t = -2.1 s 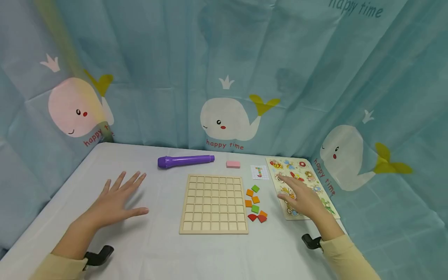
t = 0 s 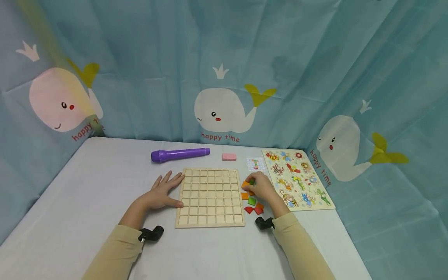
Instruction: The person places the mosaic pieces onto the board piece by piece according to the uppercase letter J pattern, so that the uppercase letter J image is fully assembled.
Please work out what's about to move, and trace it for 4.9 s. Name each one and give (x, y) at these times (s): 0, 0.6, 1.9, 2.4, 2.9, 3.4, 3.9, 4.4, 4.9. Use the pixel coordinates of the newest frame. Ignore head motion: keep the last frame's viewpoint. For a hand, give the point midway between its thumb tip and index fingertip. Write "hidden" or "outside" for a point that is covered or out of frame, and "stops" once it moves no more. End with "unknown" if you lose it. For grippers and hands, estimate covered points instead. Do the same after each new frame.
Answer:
orange square tile: (246, 185) (222, 180) (203, 180) stops
orange square tile: (245, 196) (245, 196) (245, 196) (245, 196) (245, 196) (245, 197) (240, 185) (225, 178) (219, 179)
right hand: (240, 186) (219, 180) (201, 177) (222, 177) (237, 191) (240, 199) (236, 186) (221, 177) (214, 179)

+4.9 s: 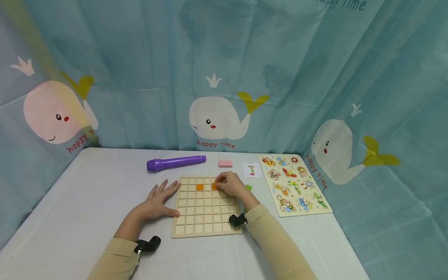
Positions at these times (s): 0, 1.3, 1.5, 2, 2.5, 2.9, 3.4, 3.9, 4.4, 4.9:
green square tile: (249, 188) (248, 188) (248, 187) (242, 181) (227, 180) (216, 182) (208, 186) stops
right hand: (210, 185) (241, 186) (243, 188) (236, 184) (223, 181) (212, 182) (203, 185) (206, 184) (224, 186) (238, 194)

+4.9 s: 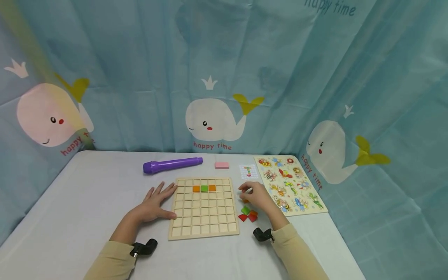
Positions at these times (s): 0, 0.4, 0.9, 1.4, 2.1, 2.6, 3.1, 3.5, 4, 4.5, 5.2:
orange square tile: (246, 200) (245, 198) (238, 193) (221, 190) (205, 194) stops
green square tile: (246, 210) (246, 210) (246, 210) (246, 210) (246, 210) (246, 210) (246, 210) (246, 210) (244, 210) (236, 200) (211, 197)
right hand: (234, 194) (238, 202) (233, 197) (215, 191) (200, 193) (203, 192) (223, 194) (234, 206) (239, 212) (231, 203) (205, 198)

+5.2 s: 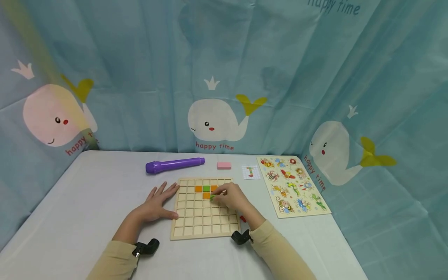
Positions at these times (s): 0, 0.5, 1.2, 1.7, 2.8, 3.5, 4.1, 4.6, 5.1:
green square tile: (213, 198) (204, 201) (206, 202) stops
orange square tile: hidden (256, 214) (256, 214) (256, 214) hidden (256, 213) (251, 205) (238, 199) (221, 198)
right hand: (207, 198) (200, 202) (202, 203) (205, 202) (238, 205) (247, 214) (247, 203) (234, 197) (215, 197)

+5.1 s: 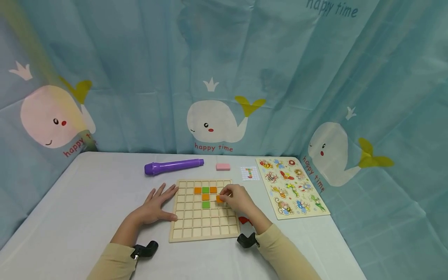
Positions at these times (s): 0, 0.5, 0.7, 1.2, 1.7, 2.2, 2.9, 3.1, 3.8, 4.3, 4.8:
orange square tile: (220, 199) (208, 207) (205, 210) stops
red quarter-circle tile: (254, 221) (254, 221) (254, 221) (254, 221) (254, 221) (253, 220) (253, 218) (252, 216) (233, 210) (211, 212) (201, 217)
right hand: (215, 198) (203, 205) (201, 209) (204, 213) (224, 208) (240, 221) (248, 224) (246, 221) (225, 209) (205, 215) (197, 217)

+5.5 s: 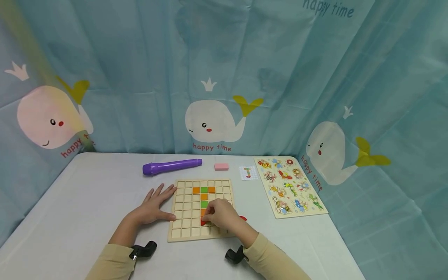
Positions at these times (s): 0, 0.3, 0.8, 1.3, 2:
red quarter-circle tile: (244, 219) (243, 219) (242, 218) (241, 218) (212, 206)
right hand: (199, 221) (202, 219) (224, 216) (237, 223) (206, 208)

